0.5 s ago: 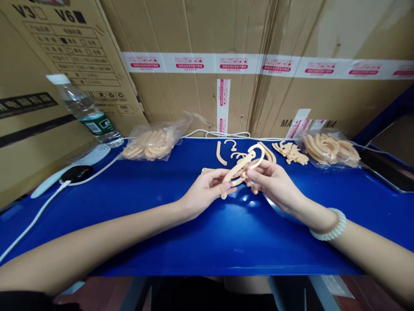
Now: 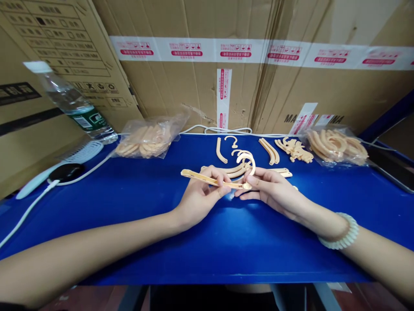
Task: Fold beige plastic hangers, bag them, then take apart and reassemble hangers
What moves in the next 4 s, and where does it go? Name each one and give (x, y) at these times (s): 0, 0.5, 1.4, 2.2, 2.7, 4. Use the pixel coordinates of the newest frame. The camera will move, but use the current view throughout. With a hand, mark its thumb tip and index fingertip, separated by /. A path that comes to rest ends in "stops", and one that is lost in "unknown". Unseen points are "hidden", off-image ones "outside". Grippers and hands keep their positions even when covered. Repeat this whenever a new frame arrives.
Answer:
beige curved hanger arm: (210, 180) (210, 183) (210, 168) (207, 167) (207, 168) (213, 169)
beige hanger hook: (250, 163) (249, 166) (235, 162) (227, 162) (226, 167) (231, 167)
beige curved hanger arm: (268, 150) (268, 150) (268, 150) (267, 150) (243, 155) (247, 163)
left hand: (230, 185)/(221, 189) (233, 190)/(223, 198) (240, 193)/(230, 183) (239, 191)/(229, 179) (238, 193)/(229, 182) (240, 198)/(229, 188)
right hand: (244, 179)/(244, 181) (242, 181)/(246, 185) (262, 156)/(253, 165) (272, 147)/(267, 144) (252, 177)/(251, 164) (239, 194)/(243, 189)

